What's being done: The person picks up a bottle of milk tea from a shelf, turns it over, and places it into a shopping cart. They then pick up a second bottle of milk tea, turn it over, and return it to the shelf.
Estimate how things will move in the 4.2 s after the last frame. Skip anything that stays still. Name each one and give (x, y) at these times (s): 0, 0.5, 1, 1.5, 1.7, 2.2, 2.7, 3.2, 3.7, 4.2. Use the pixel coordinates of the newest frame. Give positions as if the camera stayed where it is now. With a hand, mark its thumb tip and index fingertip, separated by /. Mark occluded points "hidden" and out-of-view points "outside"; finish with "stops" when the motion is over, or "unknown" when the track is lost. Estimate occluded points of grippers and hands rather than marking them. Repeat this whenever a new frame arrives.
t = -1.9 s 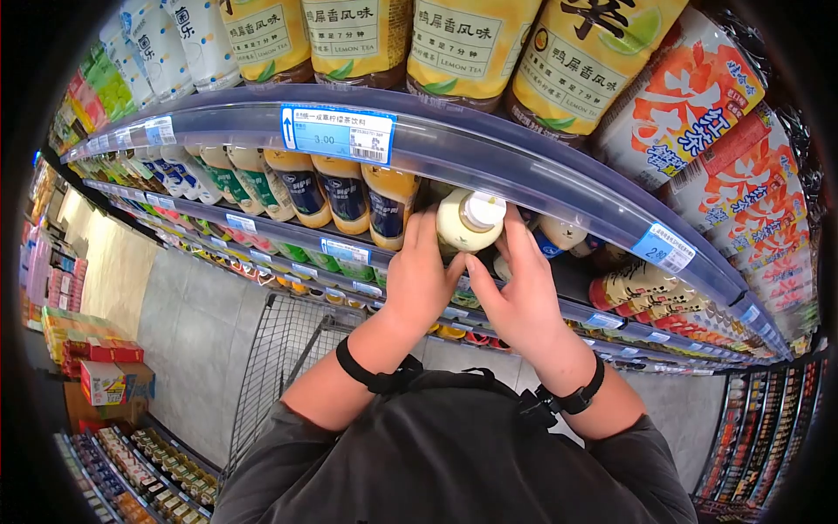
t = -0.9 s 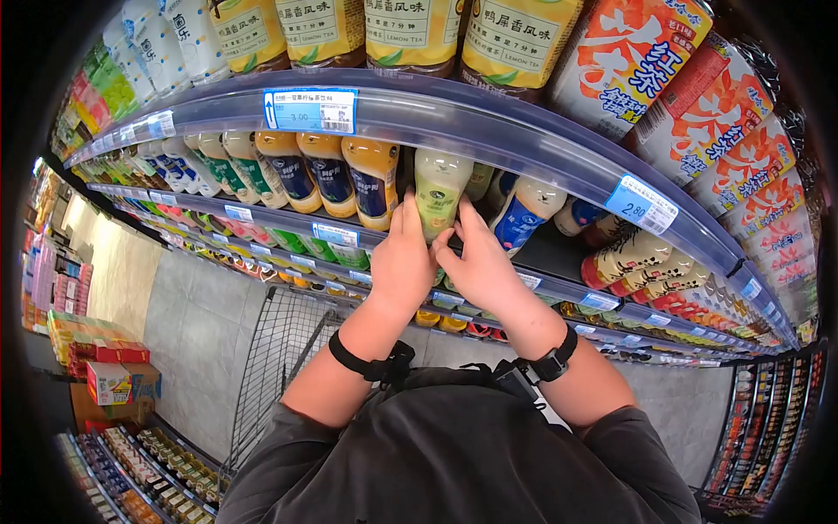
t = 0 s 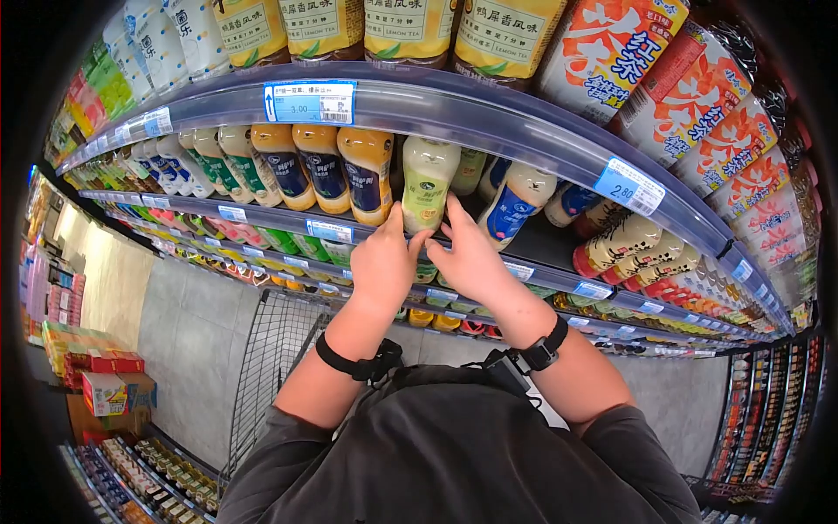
left hand: (427, 234)/(397, 205) (423, 235)/(397, 211) (418, 235)/(394, 212) (382, 274)/(368, 258) (307, 335)/(300, 328) (283, 497)/(280, 492) outside outside outside (303, 466)/(305, 467)
right hand: (426, 238)/(444, 188) (431, 240)/(442, 187) (435, 240)/(443, 186) (463, 273)/(458, 221) (491, 313)/(472, 289) (480, 365)/(471, 366) (425, 408)/(420, 409) (345, 478)/(346, 474) (322, 480)/(325, 476) (308, 434)/(317, 434)

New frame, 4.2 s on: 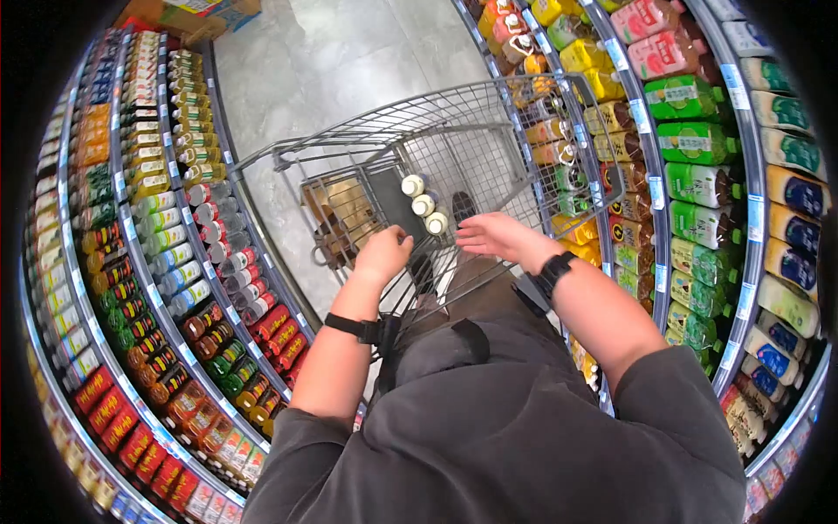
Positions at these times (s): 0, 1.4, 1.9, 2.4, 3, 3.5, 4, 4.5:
green-label milk tea bottle: (437, 225) (442, 233) (390, 294) (508, 418) (688, 394) (735, 388) (753, 369) (777, 344)
left hand: (409, 240)/(399, 238) (430, 248)/(422, 243) (338, 312)/(352, 275) (505, 424)/(521, 383) (670, 431)/(696, 393) (717, 416)/(743, 388) (734, 391)/(756, 364) (758, 366)/(781, 341)
right hand: (466, 221)/(460, 226) (465, 210)/(457, 220) (457, 267)/(430, 267) (509, 445)/(492, 402) (636, 432)/(662, 388) (700, 417)/(720, 385) (728, 395)/(741, 375) (757, 347)/(766, 341)

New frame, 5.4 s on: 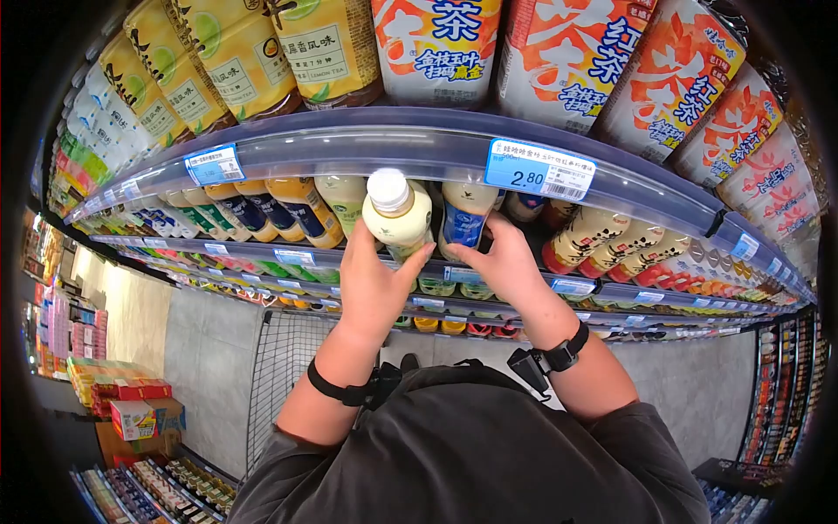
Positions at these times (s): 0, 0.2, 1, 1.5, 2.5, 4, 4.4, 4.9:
green-label milk tea bottle: (398, 217) (404, 214) (419, 211) (418, 210) (408, 210) (403, 206) (408, 206) (411, 206)
left hand: (427, 248)/(390, 211) (433, 239)/(395, 204) (443, 236)/(399, 200) (430, 251)/(398, 214) (408, 263)/(387, 229) (349, 255)/(327, 223) (355, 255)/(334, 217) (354, 254)/(337, 218)
right hand: (451, 249)/(462, 215) (451, 250)/(464, 215) (493, 270)/(503, 231) (434, 303)/(445, 232) (429, 293)/(437, 230) (410, 258)/(430, 205) (408, 248)/(426, 209) (407, 247)/(426, 212)

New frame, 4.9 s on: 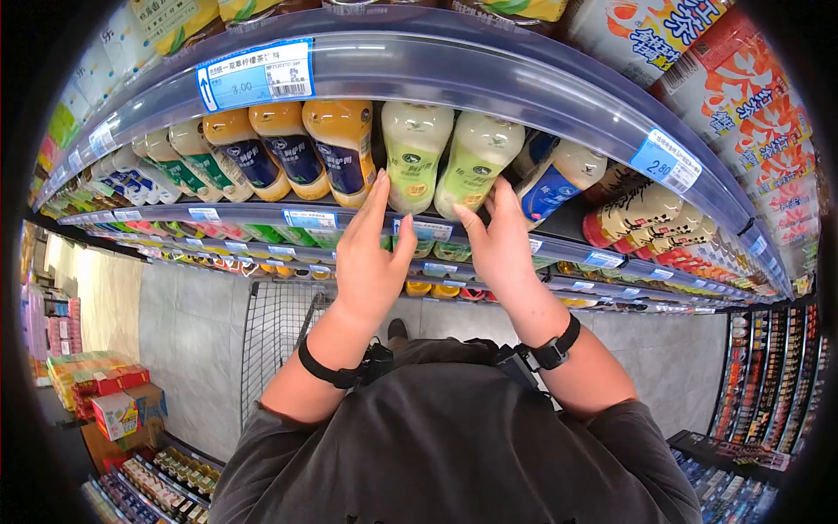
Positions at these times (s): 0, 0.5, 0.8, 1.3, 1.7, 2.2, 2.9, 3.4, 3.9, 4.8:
blue-label milk tea bottle: (555, 185) (555, 185) (555, 185) (555, 185) (543, 178) (533, 173) (518, 170) (514, 165) (530, 190) (530, 190)
left hand: (402, 216)/(385, 171) (406, 220)/(383, 178) (401, 252)/(383, 212) (320, 411)/(301, 392) (332, 456)/(310, 441) (313, 456)/(290, 443) (285, 431)/(262, 415) (304, 484)/(279, 472) (302, 520)/(289, 515) outside
right hand: (457, 210)/(480, 173) (459, 216)/(485, 168) (472, 244)/(498, 179) (559, 254)/(564, 239) (525, 222)/(540, 179) (514, 221)/(521, 193) (500, 219)/(512, 194) (499, 220)/(507, 189) (546, 255)/(566, 224) outside

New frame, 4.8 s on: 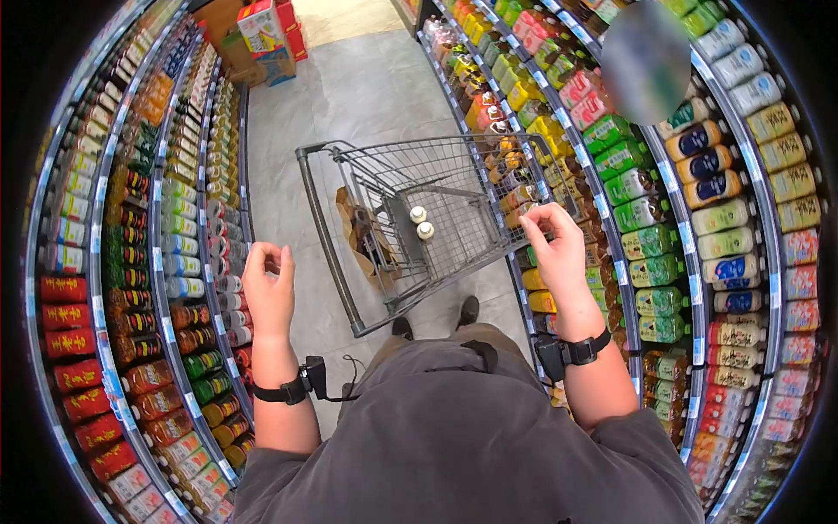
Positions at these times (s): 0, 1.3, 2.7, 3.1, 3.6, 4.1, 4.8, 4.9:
blue-label milk tea bottle: (426, 232) (426, 232) (432, 233) (404, 244) (470, 226) (566, 254) (670, 307) (679, 308)
left hand: (288, 249)/(281, 259) (433, 230)/(416, 223) (431, 214)/(421, 207) (377, 195)/(380, 194) (456, 222)/(449, 198) (582, 284)/(580, 249) (685, 333)/(689, 311) (692, 335)/(698, 315)
right hand: (524, 220)/(530, 220) (442, 236)/(440, 218) (447, 230)/(437, 210) (439, 245)/(416, 239) (490, 262)/(466, 247) (583, 289)/(573, 273) (681, 335)/(679, 322) (689, 339)/(689, 325)

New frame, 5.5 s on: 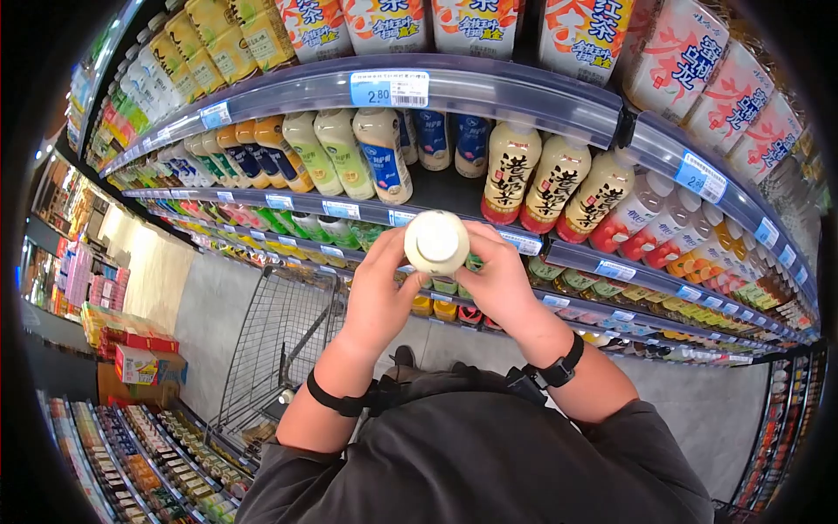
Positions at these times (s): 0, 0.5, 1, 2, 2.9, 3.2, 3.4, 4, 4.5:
blue-label milk tea bottle: (437, 248) (450, 216) (438, 193) (442, 166) (440, 166) (444, 165) (446, 165) (438, 163) (431, 163)
left hand: (424, 272)/(422, 227) (421, 228)/(435, 179) (419, 208)/(416, 160) (419, 209)/(411, 181) (381, 208)/(382, 188) (369, 206)/(371, 187) (369, 205)/(372, 186) (357, 201)/(359, 183) (380, 192)/(366, 166)
right hand: (444, 272)/(442, 224) (445, 225)/(448, 175) (445, 211)/(445, 168) (433, 196)/(452, 168) (425, 198)/(449, 168) (422, 204)/(447, 171) (423, 206)/(448, 174) (419, 207)/(446, 169) (426, 202)/(449, 165)

